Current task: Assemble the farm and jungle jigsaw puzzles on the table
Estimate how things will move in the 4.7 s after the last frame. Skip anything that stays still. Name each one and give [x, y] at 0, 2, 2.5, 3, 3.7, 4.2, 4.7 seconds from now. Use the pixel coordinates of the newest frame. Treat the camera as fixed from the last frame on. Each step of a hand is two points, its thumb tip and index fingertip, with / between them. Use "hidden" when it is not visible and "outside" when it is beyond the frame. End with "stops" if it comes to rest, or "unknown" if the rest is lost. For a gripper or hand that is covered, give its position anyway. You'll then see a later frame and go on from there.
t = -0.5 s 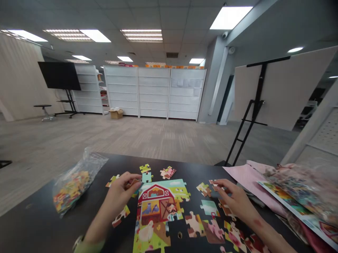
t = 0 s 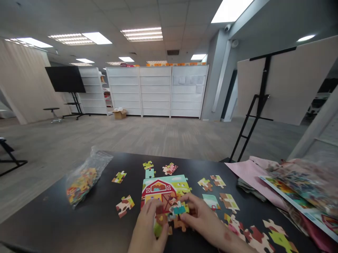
green grass puzzle piece: [148, 165] [148, 165] [148, 165] [148, 165] [149, 165] [150, 163] [151, 158]
cow pattern puzzle piece: hidden hidden [207, 203] [207, 201] [212, 184] stops

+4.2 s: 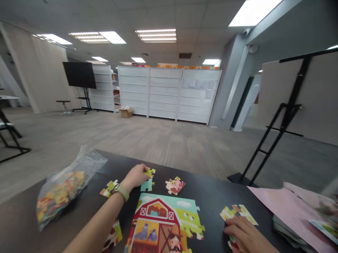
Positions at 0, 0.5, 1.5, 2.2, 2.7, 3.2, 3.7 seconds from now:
green grass puzzle piece: [150, 172] [152, 167] [212, 245] [208, 237] stops
left hand: [150, 173]/[147, 171] [148, 169]/[150, 164] [197, 245]/[204, 218] [193, 250]/[208, 236] [180, 208]/[186, 197] [166, 192]/[170, 187] [166, 192]/[170, 187]

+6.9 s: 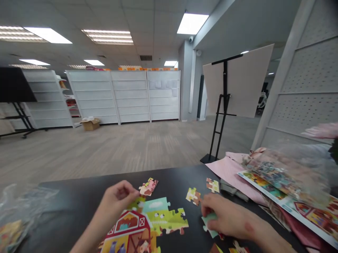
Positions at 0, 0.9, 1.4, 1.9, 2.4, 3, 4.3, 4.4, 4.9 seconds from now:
green sheep puzzle piece: [137, 204] [184, 225] [184, 223] [184, 224] [188, 226] stops
teal sky puzzle piece: [114, 200] [114, 200] [122, 197] [122, 195] [159, 198] [170, 205] [171, 209] stops
left hand: [138, 192]/[132, 196] [158, 247]/[164, 214] [126, 197]/[123, 185] [124, 198]/[130, 185] [158, 192]/[154, 189] [169, 196]/[166, 194] [168, 201]/[171, 201] [169, 209]/[173, 204] [172, 220]/[175, 214]
right hand: [212, 223]/[205, 218] [193, 217]/[188, 220] [196, 224]/[185, 220] [198, 226]/[187, 222] [197, 226]/[187, 222] [197, 225]/[186, 222] [196, 229]/[185, 223] [196, 229]/[184, 223] [203, 201]/[191, 200]

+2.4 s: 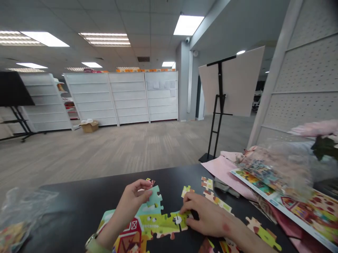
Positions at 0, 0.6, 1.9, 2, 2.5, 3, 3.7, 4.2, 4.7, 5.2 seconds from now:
teal sky puzzle piece: [154, 195] [166, 202] [168, 206] stops
left hand: [154, 191]/[151, 188] [165, 194]/[163, 193] [164, 199]/[167, 199] [165, 207]/[169, 202] [168, 217]/[171, 211] [168, 225]/[168, 213] [167, 226]/[168, 214] [167, 223]/[165, 210] [168, 225]/[168, 212] [173, 223]/[175, 195]
right hand: [191, 221]/[181, 218] [190, 221]/[181, 218] [190, 224]/[180, 218] [189, 224]/[178, 219] [197, 198]/[186, 197] [221, 183]/[210, 176] [204, 196]/[194, 185] [196, 194]/[185, 188] outside/[266, 233] [258, 225]/[259, 219]

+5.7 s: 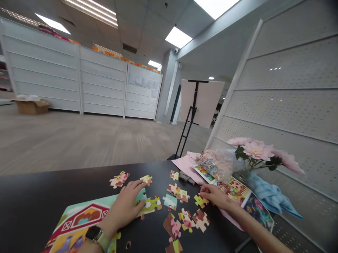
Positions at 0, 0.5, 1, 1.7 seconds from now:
sky and tractor puzzle piece: [170, 202] [168, 201] [169, 200] [151, 193]
left hand: [142, 199]/[147, 184] [137, 195]/[143, 192] [136, 196]/[143, 192] [144, 206]/[154, 196]
right hand: [199, 193]/[202, 196] [182, 201]/[173, 203] [175, 207]/[167, 196] [160, 193]/[151, 199]

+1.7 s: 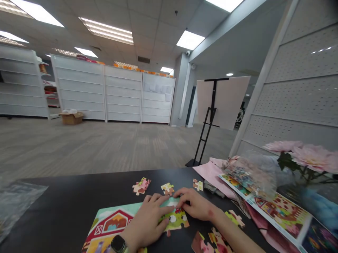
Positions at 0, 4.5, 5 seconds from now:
tan fence puzzle piece: hidden [209, 211] [199, 219]
right hand: [185, 206]/[176, 212] [213, 216]/[205, 204] [206, 233]/[194, 212]

